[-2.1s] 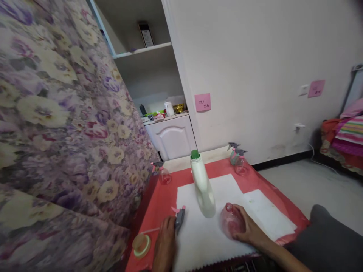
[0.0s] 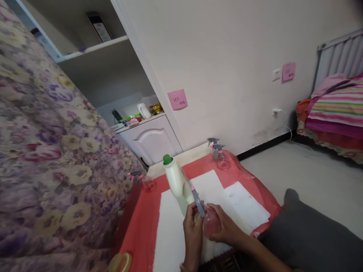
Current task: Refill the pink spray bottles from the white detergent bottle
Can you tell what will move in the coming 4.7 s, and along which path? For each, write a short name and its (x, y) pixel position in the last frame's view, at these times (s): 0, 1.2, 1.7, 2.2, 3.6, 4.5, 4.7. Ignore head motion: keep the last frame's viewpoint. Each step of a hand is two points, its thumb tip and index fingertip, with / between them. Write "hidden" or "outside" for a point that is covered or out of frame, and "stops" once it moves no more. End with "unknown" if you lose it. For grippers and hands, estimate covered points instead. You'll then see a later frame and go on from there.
pink spray bottle body: (211, 224) (209, 228) (210, 228) (210, 229) stops
left hand: (203, 210)/(201, 204) (197, 207)/(199, 205) (201, 203)/(201, 210) stops
right hand: (213, 238)/(207, 205) (202, 215)/(204, 213) (202, 214)/(205, 213) (203, 215)/(202, 212) stops

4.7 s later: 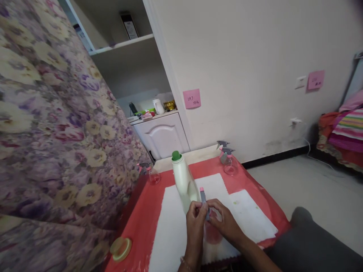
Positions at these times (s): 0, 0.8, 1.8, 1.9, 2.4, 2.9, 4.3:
pink spray bottle body: (213, 233) (214, 233) (213, 226) (212, 226) (213, 228) (203, 242) (148, 191)
grey and pink spray head: (204, 203) (205, 202) (205, 203) (205, 203) (205, 206) (189, 217) (140, 179)
left hand: (207, 204)/(206, 211) (207, 204)/(206, 211) (216, 235)/(208, 209) (217, 236)/(209, 209) unknown
right hand: (207, 216)/(206, 210) (207, 215)/(207, 209) (217, 238)/(212, 210) (216, 239)/(211, 210) (221, 234)/(212, 212) (224, 240)/(214, 217) unknown

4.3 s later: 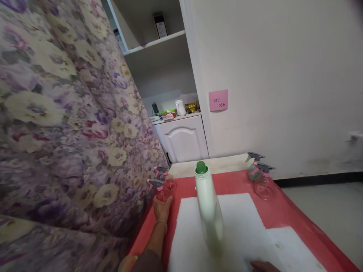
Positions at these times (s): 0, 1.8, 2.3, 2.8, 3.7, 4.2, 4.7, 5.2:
pink spray bottle body: (264, 187) (264, 182) (270, 179) (288, 197) (252, 267) outside outside outside
grey and pink spray head: (264, 168) (261, 166) (273, 161) (296, 169) (247, 238) (251, 247) (252, 248) (260, 253)

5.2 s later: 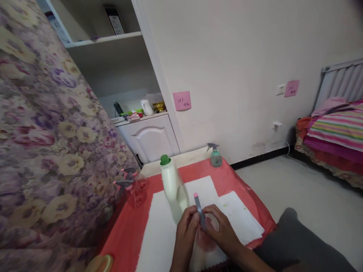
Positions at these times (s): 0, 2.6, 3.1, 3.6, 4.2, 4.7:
pink spray bottle body: (206, 236) (212, 221) (210, 227) (209, 230) stops
grey and pink spray head: (200, 211) (199, 203) stops

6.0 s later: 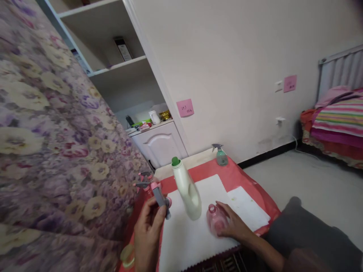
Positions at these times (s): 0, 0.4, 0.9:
grey and pink spray head: (161, 199) (170, 220) (169, 228)
left hand: (165, 206)/(162, 199) (171, 226)/(171, 224) (168, 235)/(168, 230)

